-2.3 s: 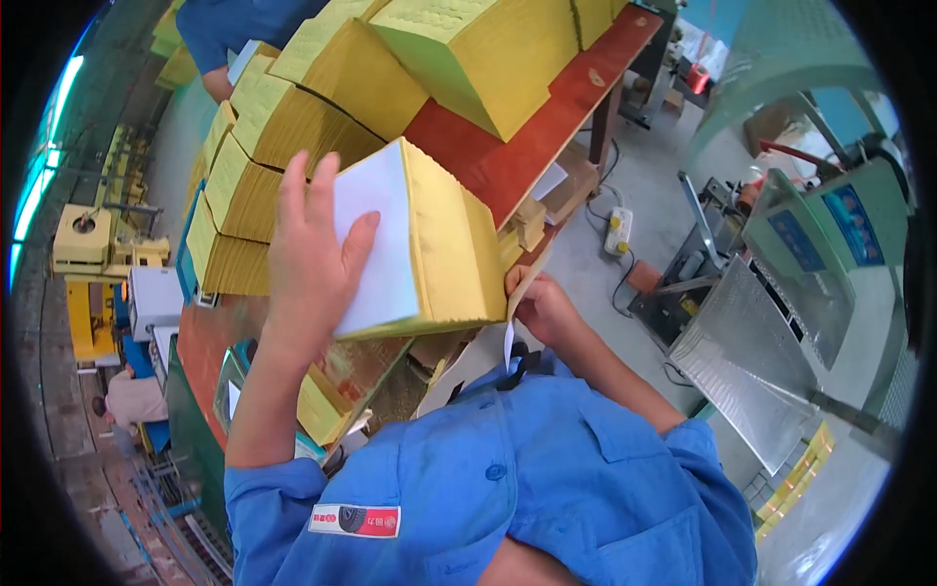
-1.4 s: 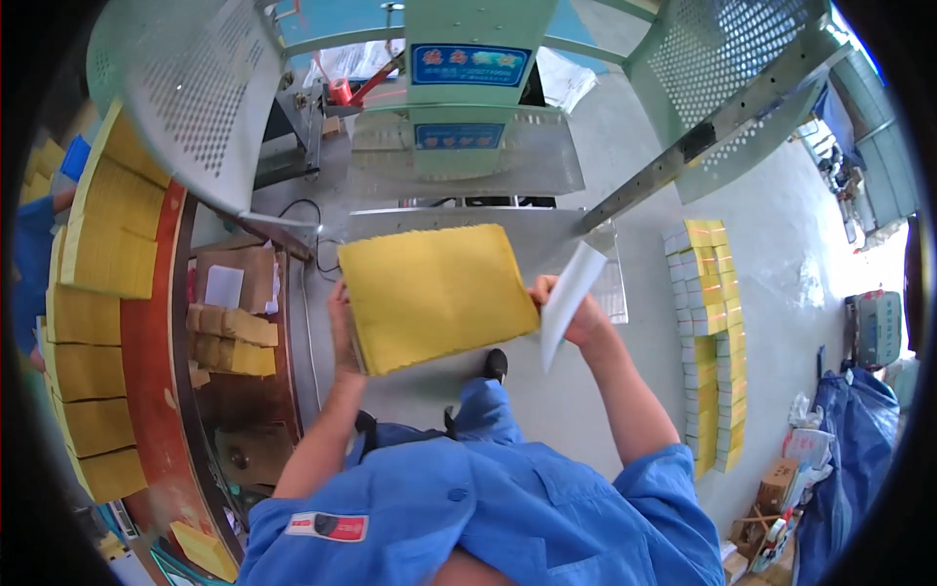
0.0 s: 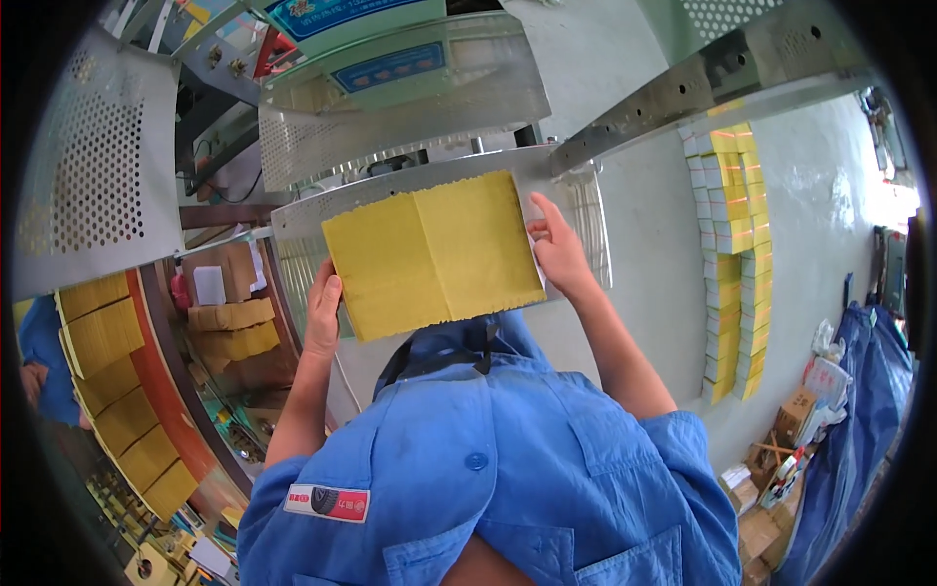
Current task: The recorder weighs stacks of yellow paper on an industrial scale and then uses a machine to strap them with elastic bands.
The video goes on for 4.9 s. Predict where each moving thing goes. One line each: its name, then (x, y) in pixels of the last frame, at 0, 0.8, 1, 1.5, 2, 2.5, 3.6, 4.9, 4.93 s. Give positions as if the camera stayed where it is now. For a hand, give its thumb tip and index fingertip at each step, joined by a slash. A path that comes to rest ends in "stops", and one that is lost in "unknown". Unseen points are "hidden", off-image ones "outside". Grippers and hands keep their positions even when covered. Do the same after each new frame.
stack of yellow paper: (433, 255) (431, 253) (431, 253) (428, 258) (439, 256) (435, 256) (449, 246) (478, 170) (473, 175)
white paper sheet: (533, 242) (521, 225) (525, 222) (522, 222) (528, 227) (533, 233) (533, 211) hidden hidden
left hand: (334, 277)/(347, 257) (332, 276)/(344, 256) (330, 277)/(342, 256) (328, 278)/(342, 260) (346, 277)/(355, 255) (331, 275)/(353, 255) (354, 254)/(379, 248) (398, 221)/(400, 195) (395, 222)/(397, 196)
right hand: (544, 244)/(536, 196) (532, 238)/(516, 211) (541, 240)/(523, 217) (533, 241)/(519, 221) (545, 225)/(532, 214) (538, 230)/(523, 217) (534, 219)/(518, 207) (486, 196)/(487, 120) (475, 200)/(474, 114)

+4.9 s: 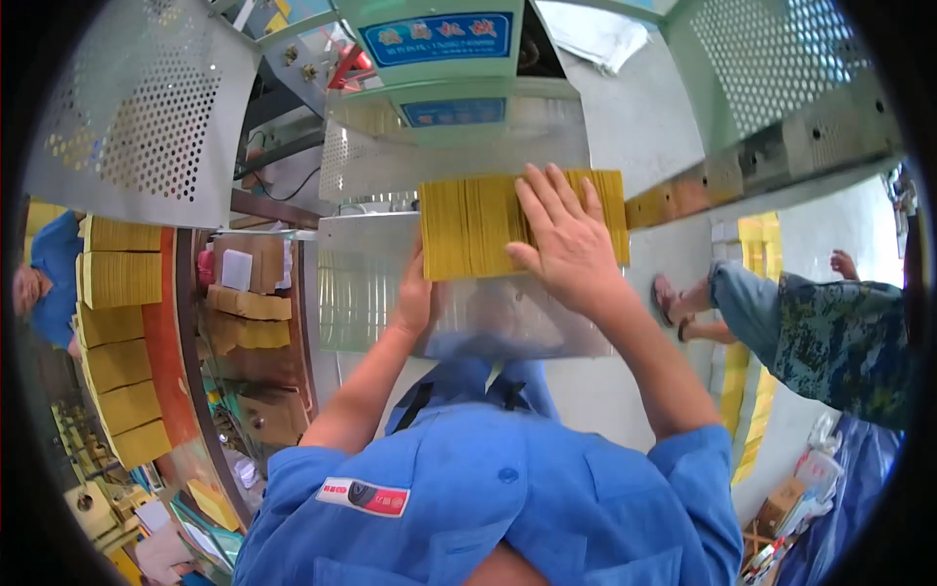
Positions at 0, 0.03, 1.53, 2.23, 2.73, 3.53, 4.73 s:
stack of yellow paper: (512, 224) (507, 228) (503, 218) (494, 254) (499, 251) (501, 251) (502, 235)
left hand: (432, 258)/(437, 235) (429, 258)/(434, 235) (405, 247)/(419, 227) (428, 258)/(424, 258) (427, 257)/(420, 257) (427, 260)/(419, 258) (462, 297)/(455, 281)
right hand: (517, 248)/(527, 182) (506, 250)/(518, 175) (566, 273)/(576, 247) (577, 263)/(574, 261) (588, 271)/(593, 259) (593, 255)/(591, 245) (587, 266)/(585, 240)

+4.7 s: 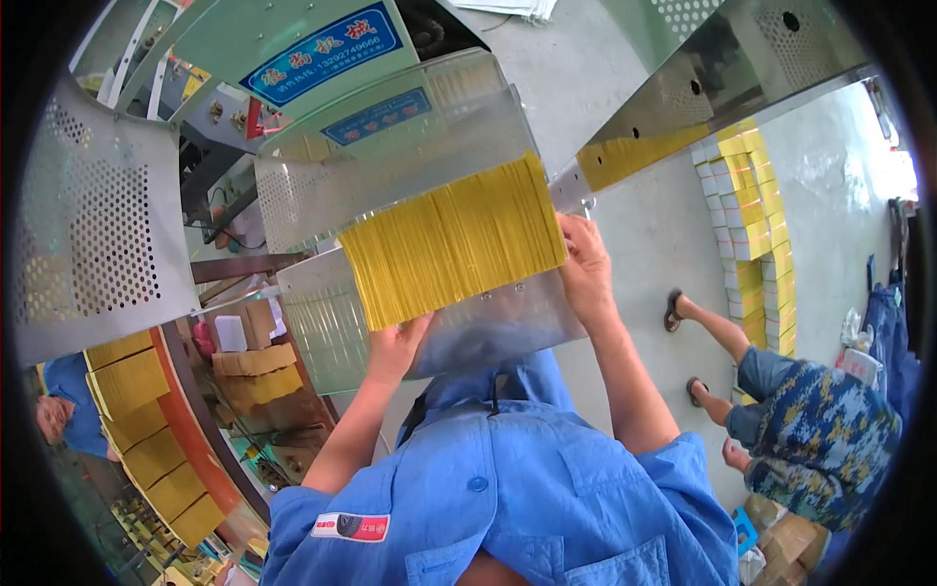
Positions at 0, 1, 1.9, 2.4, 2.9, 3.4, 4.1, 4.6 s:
left hand: (432, 313)/(422, 298) (435, 298)/(416, 280) stops
right hand: (557, 248)/(546, 221) (461, 232)/(474, 166) (591, 260)/(589, 252) (574, 251)/(579, 241) (572, 255)/(576, 246) (568, 257)/(573, 232) (560, 257)/(562, 227) (558, 261)/(560, 236)

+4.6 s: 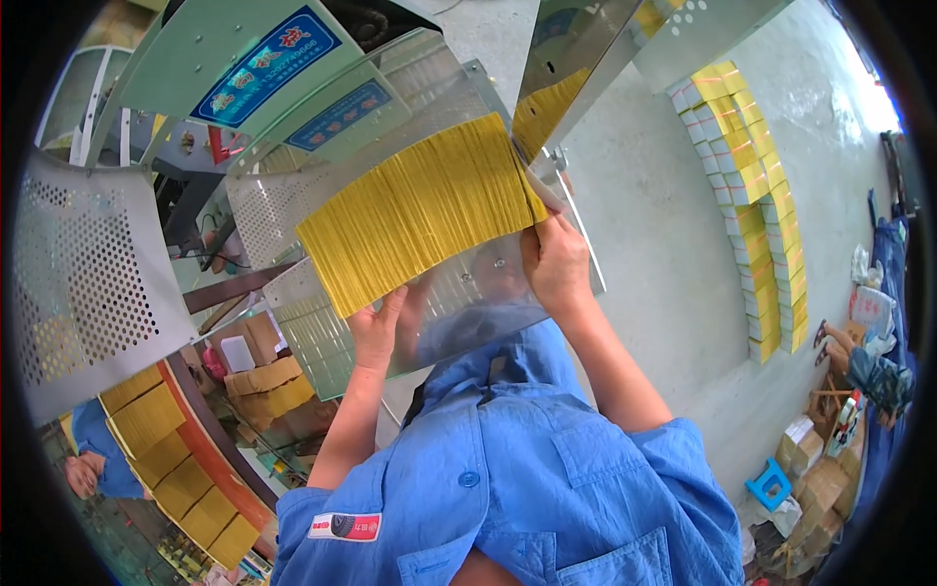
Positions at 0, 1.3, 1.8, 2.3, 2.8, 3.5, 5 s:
stack of yellow paper: (420, 209) (398, 223) (420, 297) (417, 298) (420, 297) stops
white paper sheet: (543, 189) (502, 198) (500, 257) (496, 238) (501, 241) (509, 256) hidden
left hand: (402, 290)/(388, 274) (354, 292)/(346, 271) (346, 315)/(353, 309) (345, 315)/(350, 306) (343, 315)/(350, 307) (316, 311)/(352, 302) (333, 299)/(362, 287)
right hand: (531, 228)/(529, 202) (525, 256)/(501, 204) (518, 291)/(498, 264) (523, 281)/(520, 274) (521, 271)/(511, 255) (520, 271)/(510, 261) (511, 267)/(499, 247)

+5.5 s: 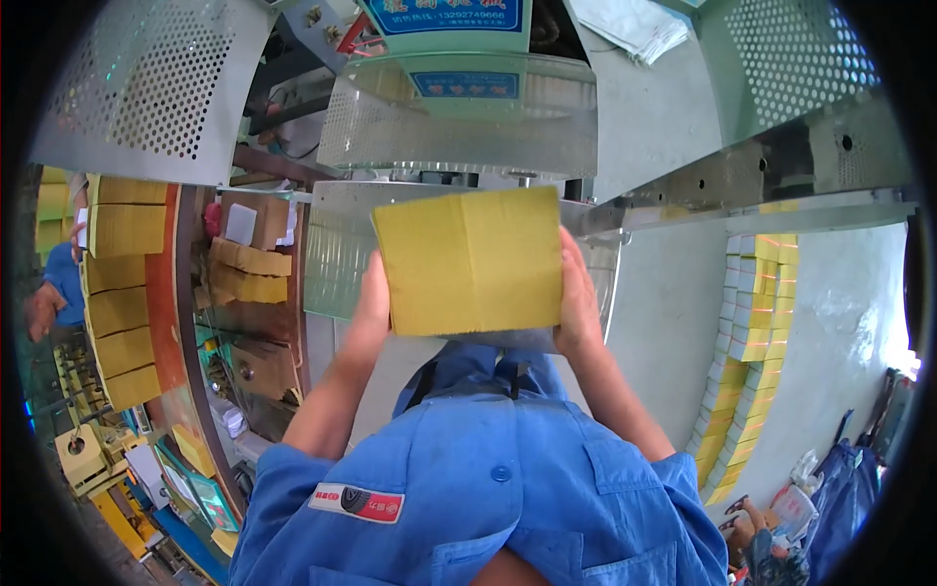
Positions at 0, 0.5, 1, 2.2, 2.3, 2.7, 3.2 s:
stack of yellow paper: (470, 261) (493, 182) (499, 179) (513, 177) (507, 177) (449, 223) (439, 256)
left hand: (382, 244)/(412, 242) (415, 147)/(447, 152) (423, 164)/(451, 162) (447, 160)/(466, 159) (438, 163)/(459, 163) (372, 220)/(395, 221) (363, 252)/(363, 236)
right hand: (568, 252)/(553, 230) (591, 187)/(575, 181) (584, 184)/(566, 180) (565, 192)/(568, 173) (562, 190)/(567, 172) (506, 227)/(521, 199) (529, 262)/(529, 254)

